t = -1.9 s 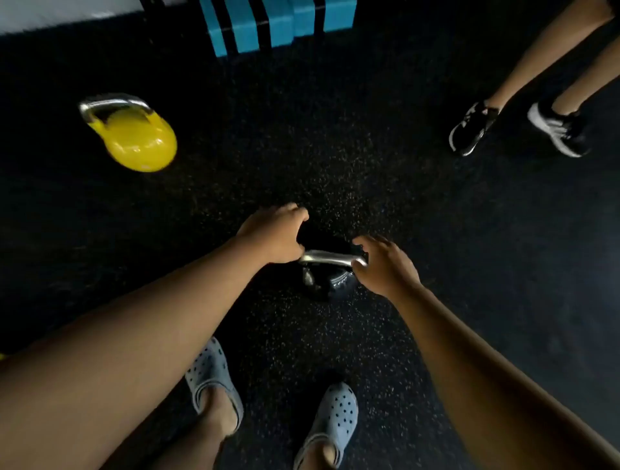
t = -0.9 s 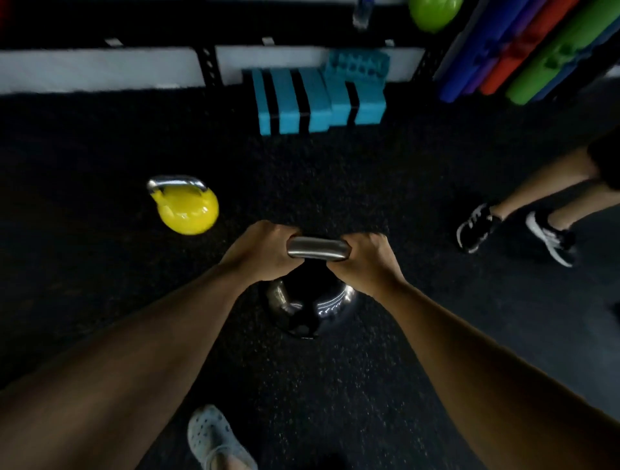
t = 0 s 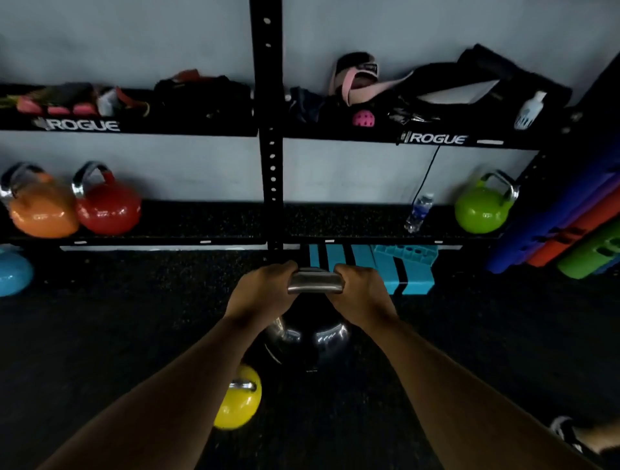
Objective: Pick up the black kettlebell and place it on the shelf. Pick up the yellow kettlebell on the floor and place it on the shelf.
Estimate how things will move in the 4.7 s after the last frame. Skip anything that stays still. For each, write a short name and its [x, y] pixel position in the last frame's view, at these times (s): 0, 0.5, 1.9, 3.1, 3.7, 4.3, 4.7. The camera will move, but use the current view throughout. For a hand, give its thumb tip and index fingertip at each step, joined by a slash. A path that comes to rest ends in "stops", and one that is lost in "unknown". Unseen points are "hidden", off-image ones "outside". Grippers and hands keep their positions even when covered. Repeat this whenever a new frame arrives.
black kettlebell: [308, 326] [330, 210] [337, 198] hidden hidden hidden [331, 200]
yellow kettlebell: [237, 398] [237, 398] [237, 398] [237, 398] [234, 393] [237, 356] [224, 274]
left hand: [300, 280]/[297, 276] [321, 193]/[320, 186] [331, 179]/[330, 175] [185, 340]/[195, 315] [218, 390]/[216, 385] [218, 343]/[213, 347] [205, 261]/[200, 262]
right hand: [328, 280]/[338, 283] [341, 196]/[342, 193] [346, 180]/[348, 175] [229, 321]/[226, 308] [239, 393]/[246, 380] [236, 337]/[242, 330] [227, 260]/[232, 256]

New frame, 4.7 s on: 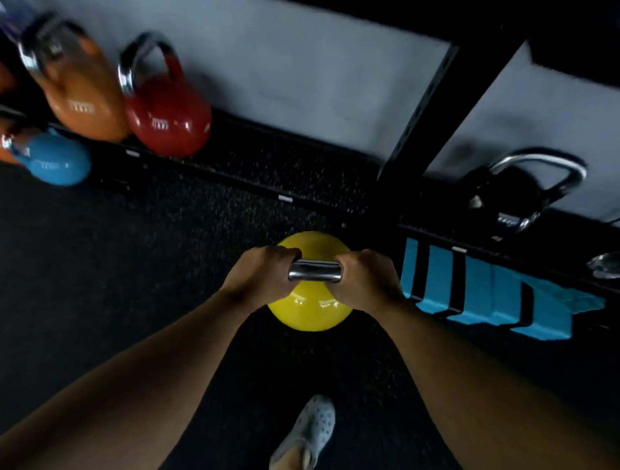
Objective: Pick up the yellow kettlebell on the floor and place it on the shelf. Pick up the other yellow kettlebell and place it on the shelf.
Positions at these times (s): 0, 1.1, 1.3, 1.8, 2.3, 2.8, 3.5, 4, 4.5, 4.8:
yellow kettlebell: [311, 283] [325, 150] [327, 147] [322, 145] stops
left hand: [295, 275]/[287, 275] [318, 111]/[318, 109] [322, 107]/[324, 102] [311, 126]/[318, 89] [125, 203]/[120, 164] outside outside outside outside outside
right hand: [331, 282]/[338, 275] [345, 132]/[349, 121] [351, 123]/[355, 114] [336, 119]/[348, 85] [147, 167]/[136, 136] outside outside outside outside outside

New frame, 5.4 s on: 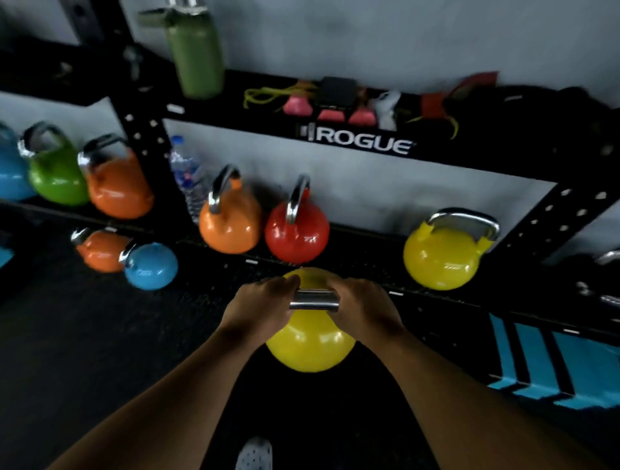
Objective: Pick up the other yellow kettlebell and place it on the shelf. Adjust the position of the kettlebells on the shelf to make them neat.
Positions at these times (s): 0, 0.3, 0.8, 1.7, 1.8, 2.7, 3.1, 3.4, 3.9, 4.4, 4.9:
black kettlebell: [596, 282] [596, 282] [596, 282] [596, 282] [596, 282] [596, 282] [596, 282] [596, 282] [596, 282] [612, 290] [618, 291]
yellow kettlebell: [311, 325] [344, 283] [365, 251] [358, 260] [357, 260] [339, 255] stops
left hand: [283, 310]/[288, 296] [331, 243]/[338, 232] [362, 206]/[369, 196] [357, 214]/[358, 206] [356, 214]/[358, 206] [421, 238]/[433, 212] [535, 273]/[546, 255] [590, 275]/[595, 263] outside outside/[602, 226] outside
right hand: [330, 306]/[320, 282] [368, 248]/[365, 230] [388, 220]/[390, 206] [379, 222]/[382, 214] [379, 221]/[382, 215] [466, 248]/[472, 226] outside/[617, 272] outside outside outside outside

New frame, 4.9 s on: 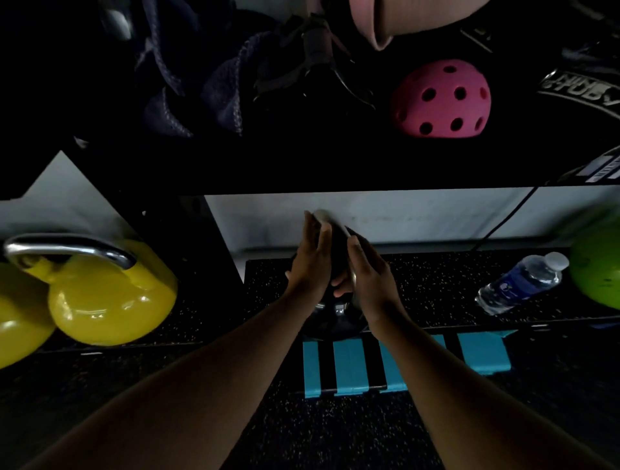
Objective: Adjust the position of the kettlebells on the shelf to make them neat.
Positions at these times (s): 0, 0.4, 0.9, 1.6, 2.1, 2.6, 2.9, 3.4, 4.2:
black kettlebell: [335, 291] [322, 291] [321, 292] [323, 290] [322, 291] [317, 277] stops
yellow kettlebell: [109, 292] [109, 292] [109, 292] [109, 292] [109, 292] [109, 292] [109, 292] [109, 292] [85, 303]
left hand: [327, 221]/[307, 203] [319, 218]/[312, 204] [319, 220]/[317, 201] [321, 222]/[315, 201] [322, 223]/[314, 202] [278, 276]/[279, 285] [130, 317]/[148, 303] outside [30, 235]/[44, 227]
right hand: [357, 237]/[346, 226] [343, 242]/[338, 227] [343, 239]/[338, 223] [346, 240]/[342, 224] [345, 240]/[339, 225] [308, 265]/[313, 259] [155, 295]/[163, 286] [29, 264]/[72, 236] [20, 272]/[62, 263]

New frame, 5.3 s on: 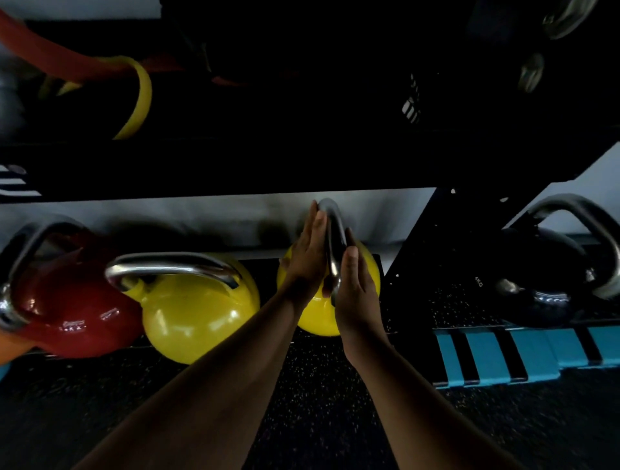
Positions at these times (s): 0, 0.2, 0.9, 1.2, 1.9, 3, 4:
yellow kettlebell: [326, 286] [326, 285] [327, 284] [324, 283] [348, 274] stops
yellow kettlebell: [195, 307] [195, 307] [195, 307] [195, 307] [195, 307] [219, 294] [219, 293]
left hand: [322, 217]/[317, 202] [324, 216]/[320, 199] [324, 212]/[321, 201] [325, 216]/[325, 207] [169, 243]/[133, 216] [162, 230]/[178, 215] [163, 221]/[178, 209]
right hand: [350, 253]/[344, 232] [350, 250]/[340, 231] [349, 250]/[337, 232] [347, 246]/[344, 227] [208, 277]/[232, 238] [173, 256]/[180, 236] [169, 255]/[179, 233]

